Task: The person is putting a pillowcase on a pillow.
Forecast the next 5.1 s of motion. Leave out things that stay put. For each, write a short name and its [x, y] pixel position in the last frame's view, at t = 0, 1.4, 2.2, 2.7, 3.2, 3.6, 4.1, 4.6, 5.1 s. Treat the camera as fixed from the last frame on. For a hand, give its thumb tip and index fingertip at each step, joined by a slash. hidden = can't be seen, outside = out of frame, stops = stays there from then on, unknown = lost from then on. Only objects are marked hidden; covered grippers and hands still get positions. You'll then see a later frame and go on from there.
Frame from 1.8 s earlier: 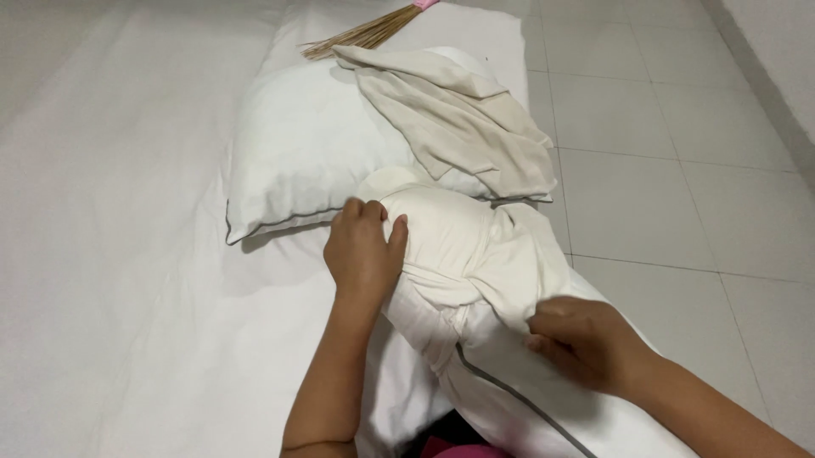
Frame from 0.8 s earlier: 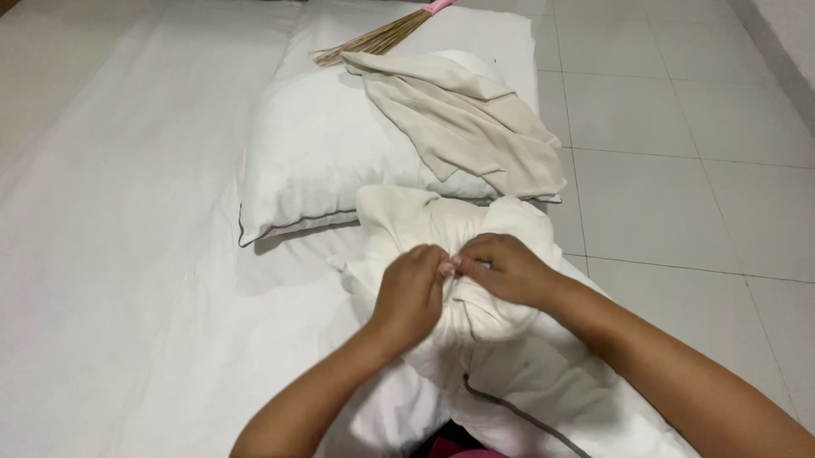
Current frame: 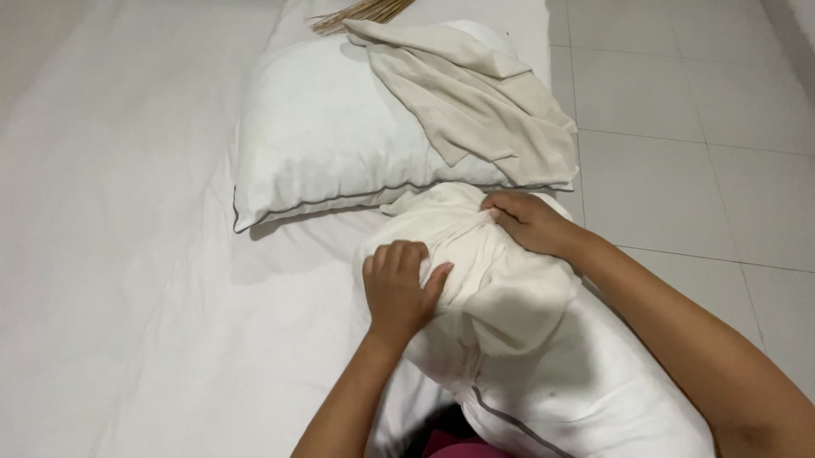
cream pillowcase: [474, 265] [575, 255] [565, 262] [547, 252] [563, 261] [557, 255] [561, 256] [561, 258] [575, 272]
white pillow with gray piping: [554, 369] [610, 385] [611, 395] [597, 386] [606, 392] [604, 387] [602, 394] [615, 400] [617, 421]
left hand: [445, 261]/[424, 254] [565, 262]/[549, 275] [479, 263]/[473, 263] [492, 316]/[489, 312] [499, 296]/[504, 286] [529, 334]/[525, 331] [541, 317]/[520, 285] [542, 285]/[527, 266] [576, 288]/[547, 267]
right hand: [487, 215]/[484, 213] [556, 295]/[566, 261] [541, 297]/[550, 261] [553, 278]/[543, 250] [524, 310]/[531, 295] [559, 299]/[543, 279] [547, 311]/[550, 283] [664, 279]/[658, 288] [623, 358]/[635, 380]

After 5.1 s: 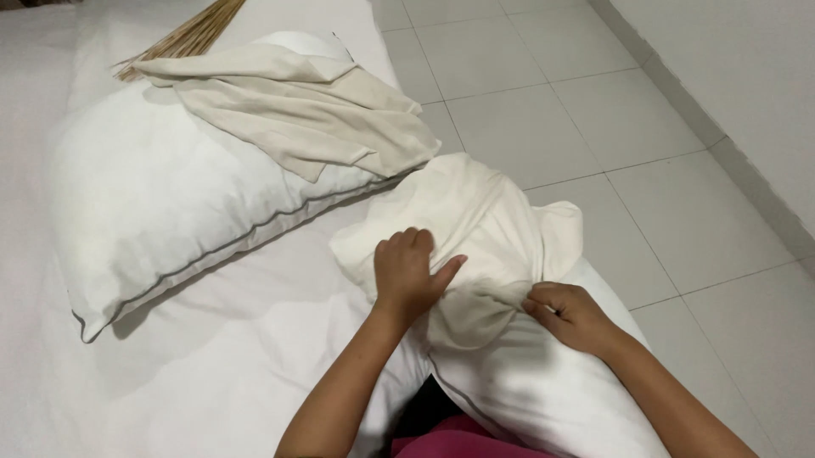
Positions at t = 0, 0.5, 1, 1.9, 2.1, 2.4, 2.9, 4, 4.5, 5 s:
cream pillowcase: [458, 244] [426, 269] [394, 289] [430, 266] [452, 245] [440, 248] [439, 246] [430, 250] [433, 248] [457, 229]
white pillow with gray piping: [535, 363] [528, 370] [511, 364] [524, 330] [531, 332] [517, 335] [515, 339] [512, 336] [515, 337] [521, 327]
left hand: [461, 260]/[431, 250] [486, 288]/[476, 298] [435, 308]/[423, 326] [428, 302]/[409, 296] [407, 289]/[385, 267] [394, 245]/[378, 231] [403, 246]/[400, 247] [364, 303]/[362, 300] [371, 313]/[362, 304] [393, 239]/[387, 242]
right hand: [524, 304]/[540, 318] [507, 267]/[513, 258] [442, 223]/[443, 226] [487, 230]/[491, 227] [513, 203]/[511, 208] [449, 252]/[451, 250] [438, 263]/[440, 248] [404, 291]/[396, 266] [415, 285]/[430, 286] [427, 280]/[425, 224]

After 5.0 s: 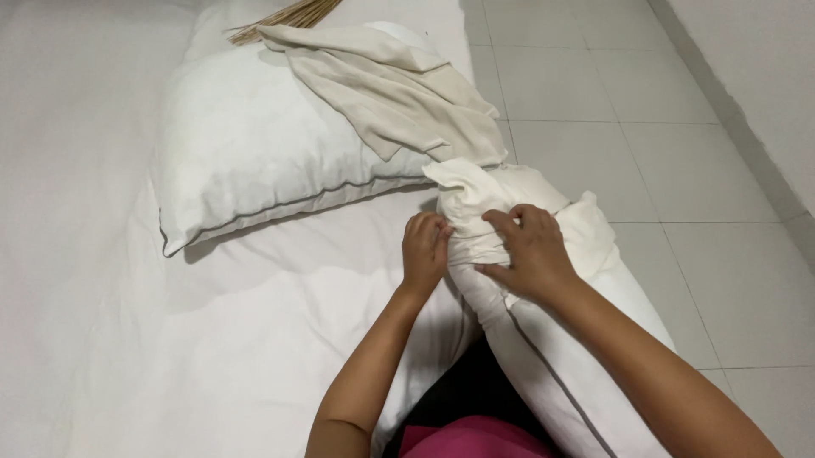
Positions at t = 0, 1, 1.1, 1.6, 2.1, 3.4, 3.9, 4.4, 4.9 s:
cream pillowcase: [516, 229] [528, 235] [524, 233] [520, 227] [521, 233] [496, 257] [479, 268] [485, 259] [487, 207]
white pillow with gray piping: [560, 337] [577, 347] [577, 348] [572, 345] [574, 348] [586, 337] [556, 342] [557, 332] [623, 297]
left hand: [449, 228]/[443, 229] [471, 247]/[451, 230] [463, 244]/[446, 239] [460, 273]/[451, 279] [458, 251]/[450, 238] [485, 228]/[462, 203] [458, 239]/[440, 213] [441, 212]/[425, 209] [430, 171]/[424, 143]
right hand: [477, 271]/[486, 217] [503, 281]/[513, 274] [501, 281]/[505, 268] [498, 271]/[492, 255] [498, 285]/[499, 274] [473, 307]/[479, 301] [508, 199]/[524, 181] [560, 200]/[568, 204] [517, 236]/[553, 232]

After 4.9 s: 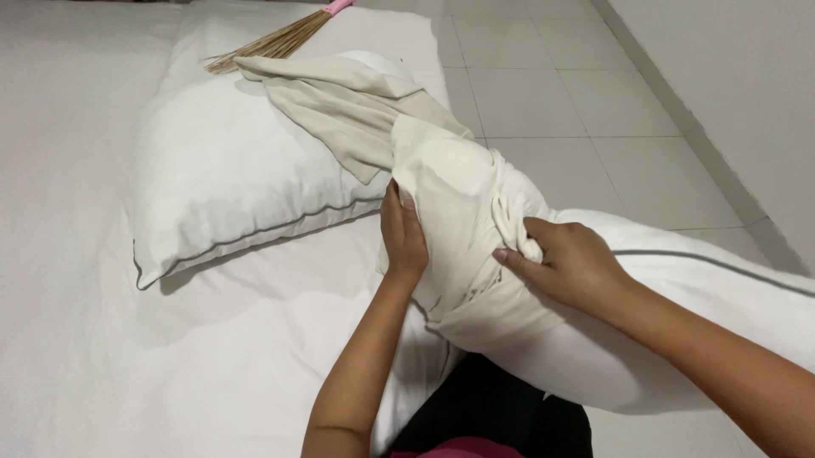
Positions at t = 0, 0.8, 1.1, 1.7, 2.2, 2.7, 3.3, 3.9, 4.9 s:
cream pillowcase: [465, 229] [436, 267] [434, 269] [418, 274] [445, 286] [447, 284] [441, 287] [448, 298] [458, 286]
white pillow with gray piping: [599, 312] [533, 368] [526, 380] [510, 373] [525, 373] [525, 364] [530, 373] [528, 370] [520, 357]
left hand: [408, 195]/[401, 168] [395, 260]/[376, 249] [407, 253]/[401, 254] [400, 290]/[397, 294] [401, 258]/[396, 259] [429, 314]/[429, 312] [423, 256]/[417, 252] [453, 282]/[443, 278] [436, 267]/[421, 262]
right hand: [494, 257]/[529, 251] [423, 356]/[447, 335] [455, 279]/[463, 266] [457, 275]/[450, 263] [461, 324]/[485, 297] [474, 267]/[481, 257] [457, 312]/[468, 290] [457, 261]/[462, 237] [465, 222]/[462, 224]

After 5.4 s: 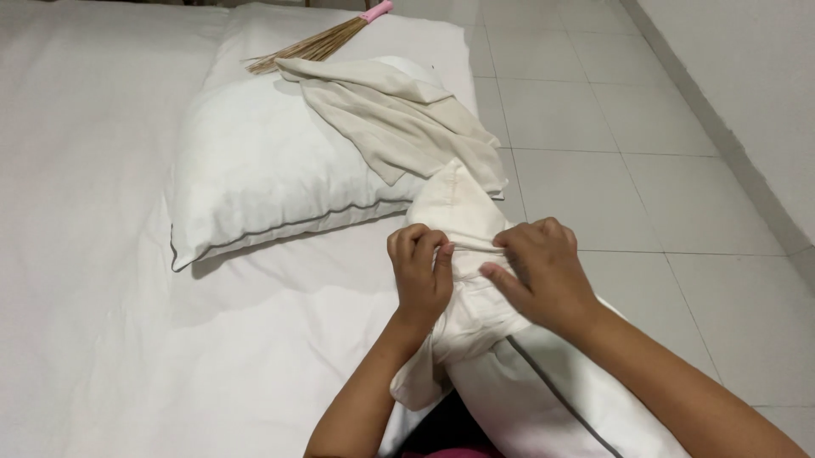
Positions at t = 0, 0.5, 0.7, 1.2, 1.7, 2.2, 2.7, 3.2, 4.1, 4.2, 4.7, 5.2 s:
cream pillowcase: [469, 274] [473, 286] [470, 293] [504, 256] [511, 253] [506, 263] [492, 281] [506, 259] [530, 252] [539, 251] [539, 263] [543, 287]
white pillow with gray piping: [541, 366] [537, 370] [541, 379] [567, 367] [575, 351] [570, 366] [573, 377] [576, 367] [626, 355] [633, 364] [679, 366] [695, 383]
left hand: [452, 245]/[447, 240] [466, 301]/[463, 302] [431, 285]/[426, 273] [472, 230]/[471, 226] [484, 242]/[484, 241] [484, 258]/[485, 258] [486, 217]/[477, 201] [464, 247]/[461, 236] [491, 271]/[494, 269] [506, 248]/[500, 240] [567, 188]/[557, 183] [513, 185]/[511, 201]
right hand: [482, 271]/[496, 248] [496, 276]/[487, 257] [493, 276]/[494, 263] [507, 277]/[530, 223] [528, 246]/[543, 194] [533, 250]/[542, 213] [516, 276]/[521, 268] [535, 254]/[559, 230] [575, 242]/[600, 193] [581, 245]/[607, 197] [554, 301]/[561, 281] [591, 361]/[617, 360]

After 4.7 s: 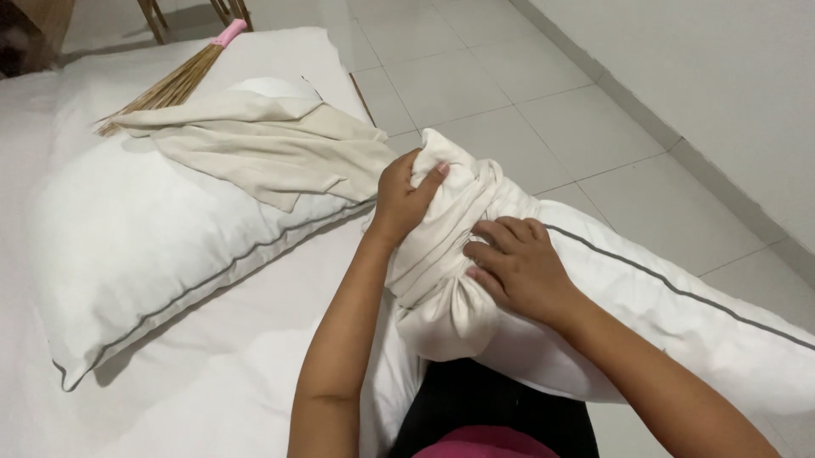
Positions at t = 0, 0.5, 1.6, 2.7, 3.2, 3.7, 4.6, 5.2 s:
cream pillowcase: [446, 242] [456, 263] [379, 315] [389, 327] [395, 327] [430, 326] [361, 322] [348, 336]
white pillow with gray piping: [586, 293] [601, 303] [448, 279] [448, 276] [448, 267] [464, 264] [423, 282] [424, 282]
left hand: [445, 165]/[438, 161] [393, 179]/[401, 193] [390, 369]/[362, 377] [361, 307]/[330, 279] [316, 250]/[304, 264] [401, 305]/[376, 328] [243, 247]/[230, 282] [406, 315]/[383, 279]
right hand: [470, 273]/[470, 252] [519, 315]/[540, 305] [443, 282]/[459, 254] [430, 237]/[436, 228] [379, 232]/[393, 231] [374, 230]/[387, 216] [445, 215]/[447, 199] [436, 297]/[439, 275]

